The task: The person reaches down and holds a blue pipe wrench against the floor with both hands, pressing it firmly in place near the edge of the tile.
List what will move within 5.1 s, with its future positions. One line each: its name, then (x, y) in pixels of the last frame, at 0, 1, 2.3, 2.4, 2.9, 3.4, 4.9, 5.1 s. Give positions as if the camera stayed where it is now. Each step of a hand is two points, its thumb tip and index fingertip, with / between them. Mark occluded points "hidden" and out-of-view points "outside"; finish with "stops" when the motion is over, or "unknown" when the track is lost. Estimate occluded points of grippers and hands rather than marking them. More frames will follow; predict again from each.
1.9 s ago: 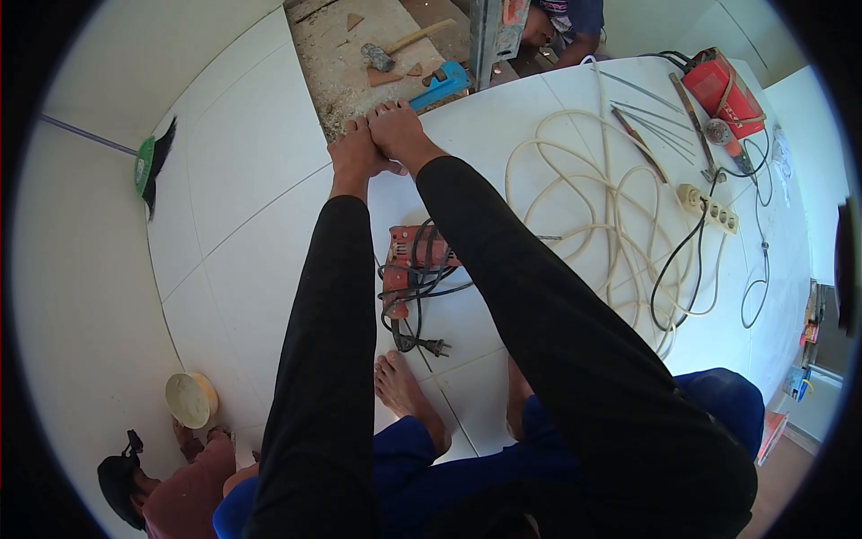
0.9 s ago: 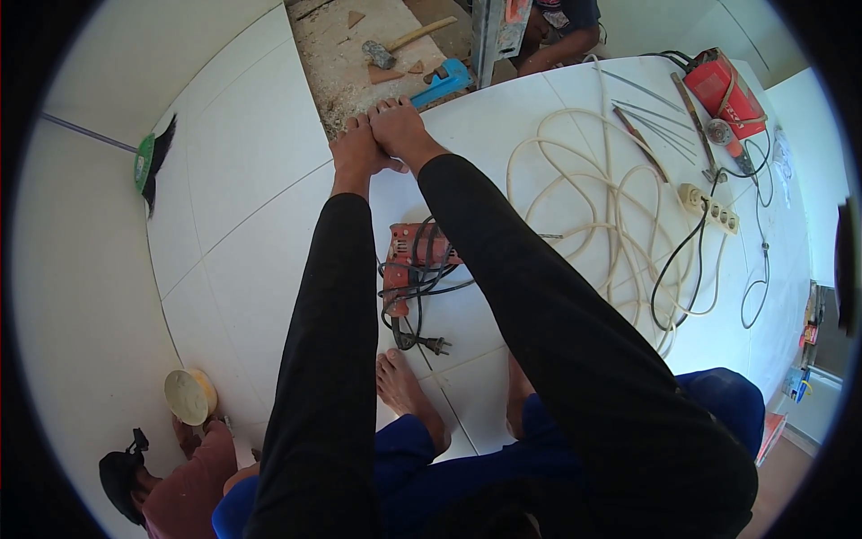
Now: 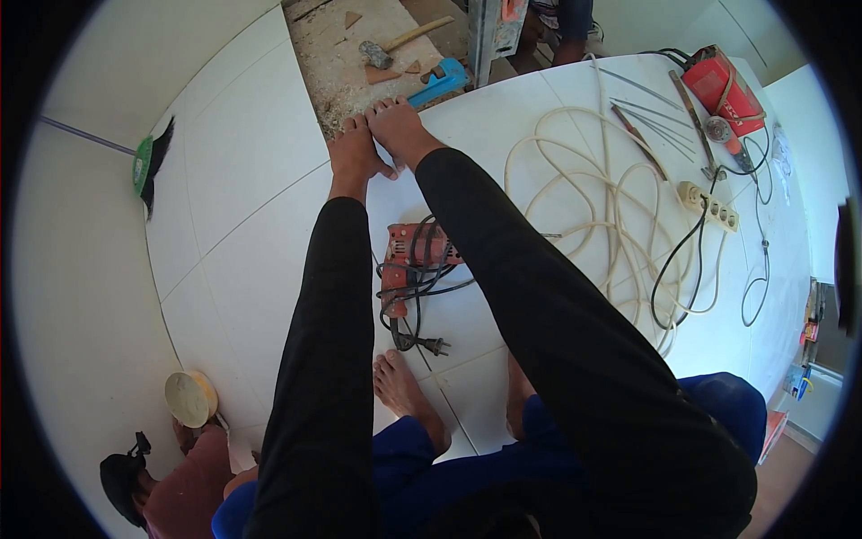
right hand: (379, 133)/(374, 115) (396, 158)/(375, 114) (387, 152)/(375, 115) (386, 152)/(375, 115) (382, 146)/(374, 114) unknown

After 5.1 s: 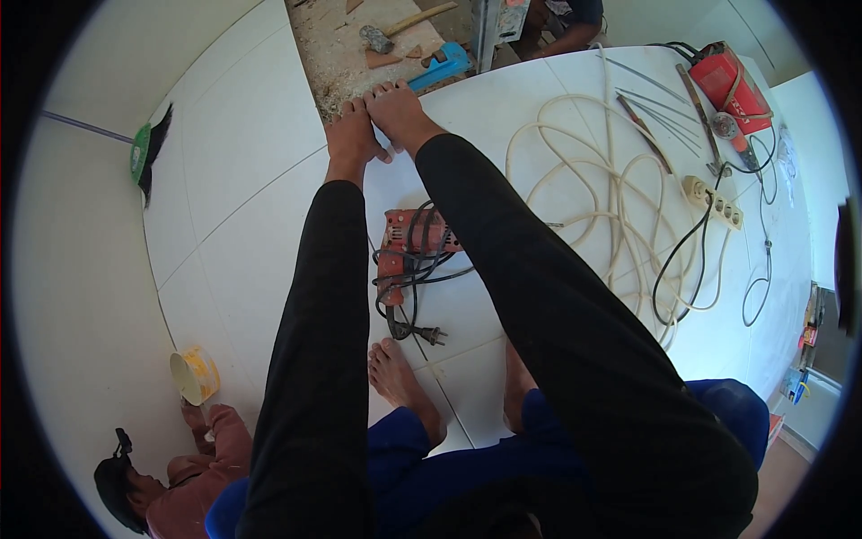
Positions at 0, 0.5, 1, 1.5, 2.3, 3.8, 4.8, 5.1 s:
right hand: (374, 112)/(372, 100) (397, 137)/(372, 97) (396, 137)/(372, 97) (395, 135)/(372, 97) (374, 111)/(372, 99) (396, 137)/(371, 97) (381, 120)/(372, 99) (374, 111)/(372, 100)

